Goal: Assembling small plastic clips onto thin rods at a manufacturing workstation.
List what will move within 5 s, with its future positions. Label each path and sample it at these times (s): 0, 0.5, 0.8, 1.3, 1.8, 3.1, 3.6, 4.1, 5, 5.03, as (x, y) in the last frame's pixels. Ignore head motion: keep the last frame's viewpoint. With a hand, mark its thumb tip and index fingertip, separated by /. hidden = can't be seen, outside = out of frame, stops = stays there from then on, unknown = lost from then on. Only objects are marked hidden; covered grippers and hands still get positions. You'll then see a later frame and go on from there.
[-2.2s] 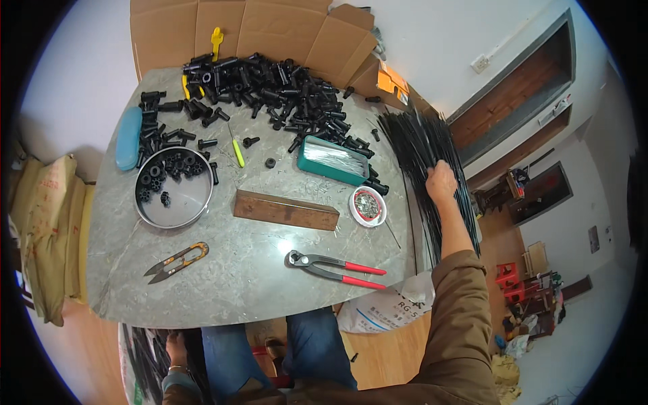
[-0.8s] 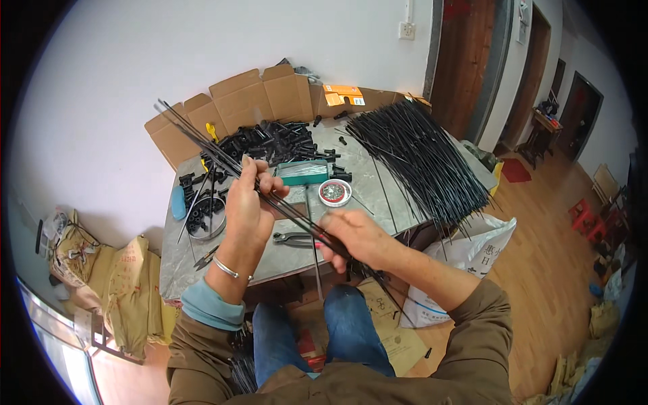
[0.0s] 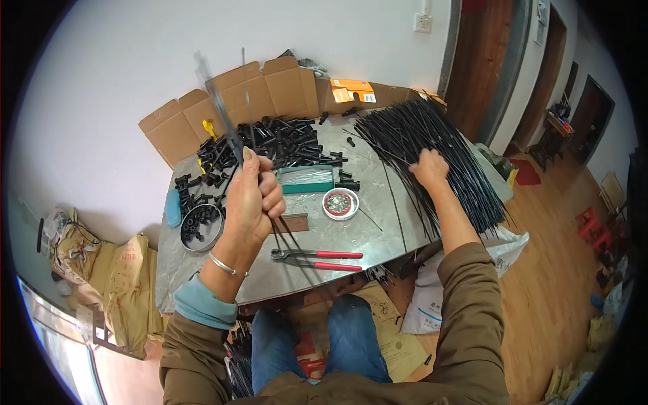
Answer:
bundle of thin black rods: (250, 177) (291, 173) (299, 170) (200, 142) (190, 179) (219, 201) (219, 194) (199, 252) (268, 246) (266, 252)
red-handled pincers: (315, 259) (315, 259) (315, 259) (315, 259) (315, 259) (315, 259) (324, 254) (280, 270) stops
left hand: (248, 148)/(268, 162) (298, 155)/(310, 158) (288, 150)/(302, 150) (177, 105)/(203, 115) (181, 159)/(197, 154) (208, 155)/(220, 150) (230, 193)/(240, 180) (210, 283)/(232, 273) (283, 272)/(258, 245) (285, 274)/(257, 241)
right hand: (412, 165)/(421, 158) (382, 125)/(391, 127) (303, 162)/(310, 150) (219, 195)/(221, 204) (218, 219)/(221, 230) (269, 293)/(260, 289) (338, 261)/(336, 243) (252, 256)/(234, 243) (248, 221)/(240, 222) (246, 228)/(238, 228)

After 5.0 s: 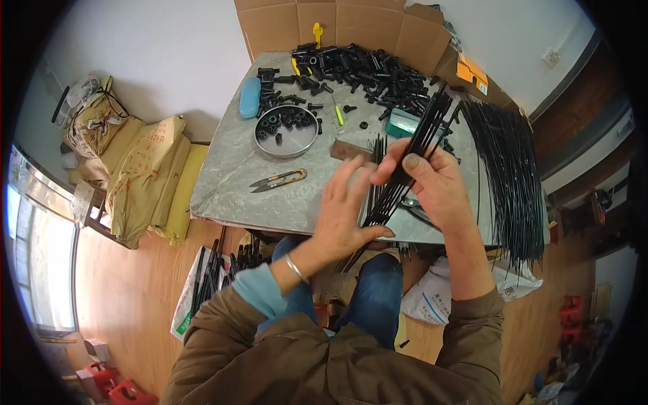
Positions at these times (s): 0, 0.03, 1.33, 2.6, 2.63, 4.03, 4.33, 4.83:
bundle of thin black rods: (395, 187) (392, 193) (378, 219) (392, 201) (391, 200) (388, 219) stops
thin silver wire: hidden hidden hidden (410, 128) (409, 127) (429, 184) stops
left hand: (382, 218)/(366, 178) (382, 220)/(372, 175) (371, 252)/(394, 206) (420, 205)/(423, 201) (420, 204)/(423, 201) (418, 194)/(421, 195) stops
right hand: (407, 156)/(390, 150) (403, 162)/(386, 156) (382, 213)/(374, 205) (411, 125)/(412, 124) (410, 126)/(411, 125) (434, 188)/(431, 181) (436, 188)/(432, 181) (436, 188)/(437, 182)

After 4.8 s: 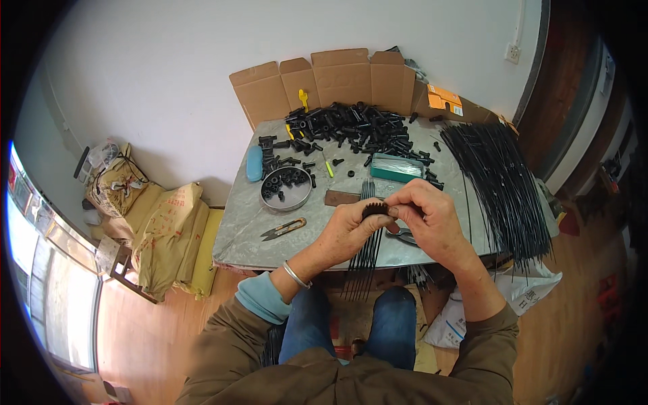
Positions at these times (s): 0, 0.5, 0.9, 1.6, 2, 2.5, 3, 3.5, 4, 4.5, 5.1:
thin silver wire: (392, 209) (391, 208) (388, 207) (383, 210) (376, 212) (379, 214) (381, 210) (383, 211) (384, 211) (407, 223) (421, 258)
left hand: (387, 218)/(393, 219) (389, 218)/(397, 215) (386, 217)/(395, 213) (385, 235)/(393, 211) (380, 242)/(386, 213) (383, 246)/(389, 215) (384, 246)/(389, 215) (393, 253)/(398, 228) (374, 270)/(369, 225) (372, 283)/(369, 239) (371, 290)/(370, 243)
right hand: (398, 209)/(395, 203) (399, 212)/(401, 206) (402, 209)/(402, 205) (389, 213)/(395, 200) (381, 219)/(389, 209) (384, 220)/(393, 208) (379, 215)/(391, 206) (368, 214)/(379, 204) (387, 205)/(386, 204) (363, 184)/(361, 180) (411, 159)/(411, 157)

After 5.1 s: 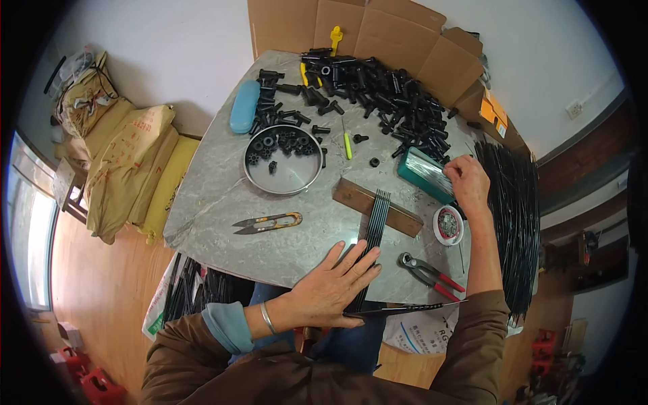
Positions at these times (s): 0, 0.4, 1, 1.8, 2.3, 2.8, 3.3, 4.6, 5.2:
thin silver wire: (430, 307) (390, 303) (362, 307) (369, 297) (377, 294) (375, 294) (373, 304) hidden (370, 300)
thin silver wire: (441, 168) (381, 197) (373, 193) (377, 194) (376, 199) (376, 197) (387, 210) hidden (386, 209)
thin silver wire: hidden hidden hidden hidden hidden hidden (424, 169) (395, 206) (390, 204)
right hand: (449, 172)/(449, 169) (400, 207)/(398, 203) (391, 201)/(392, 198) (392, 202)/(392, 196) (409, 208)/(407, 203) (406, 204)/(406, 201) (430, 171)/(431, 170) (423, 217)/(418, 214) (419, 214)/(414, 211)

